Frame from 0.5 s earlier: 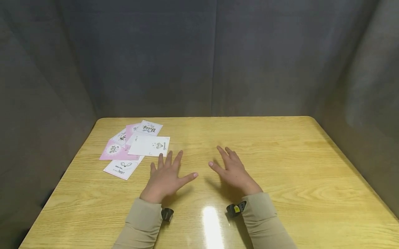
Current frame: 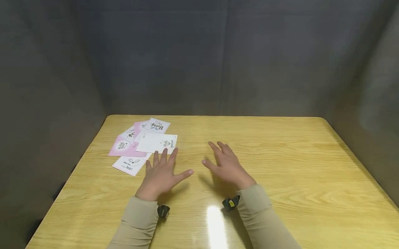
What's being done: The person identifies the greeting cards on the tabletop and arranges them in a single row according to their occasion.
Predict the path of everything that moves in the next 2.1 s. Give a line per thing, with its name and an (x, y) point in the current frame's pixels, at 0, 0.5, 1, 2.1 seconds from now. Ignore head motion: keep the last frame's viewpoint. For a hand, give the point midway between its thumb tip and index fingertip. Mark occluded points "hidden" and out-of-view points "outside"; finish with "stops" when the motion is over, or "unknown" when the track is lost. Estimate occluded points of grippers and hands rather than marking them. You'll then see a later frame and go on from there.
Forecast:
left hand: (186, 156) (175, 155) (158, 147) (150, 137)
right hand: (207, 150) (196, 152) (187, 152) (172, 155)

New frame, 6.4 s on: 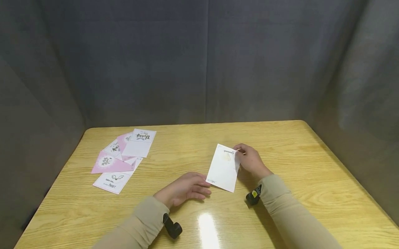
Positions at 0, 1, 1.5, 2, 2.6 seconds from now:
white greeting card with small gold emblem: (224, 167) (250, 171) (257, 171) (260, 170) (261, 169)
left hand: (206, 177) (242, 183) (253, 182) (255, 180) (252, 178)
right hand: (234, 149) (252, 154) (258, 153) (255, 154) (256, 169)

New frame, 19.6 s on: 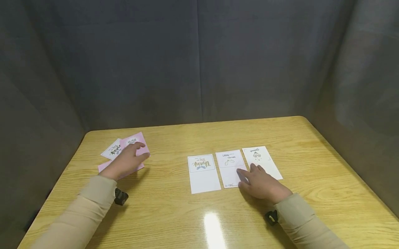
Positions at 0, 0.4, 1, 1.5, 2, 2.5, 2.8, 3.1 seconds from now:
white Thank You card with gold lettering: (116, 150) (116, 150) (118, 151) (118, 152) (115, 148) (104, 143) (97, 136) (108, 125)

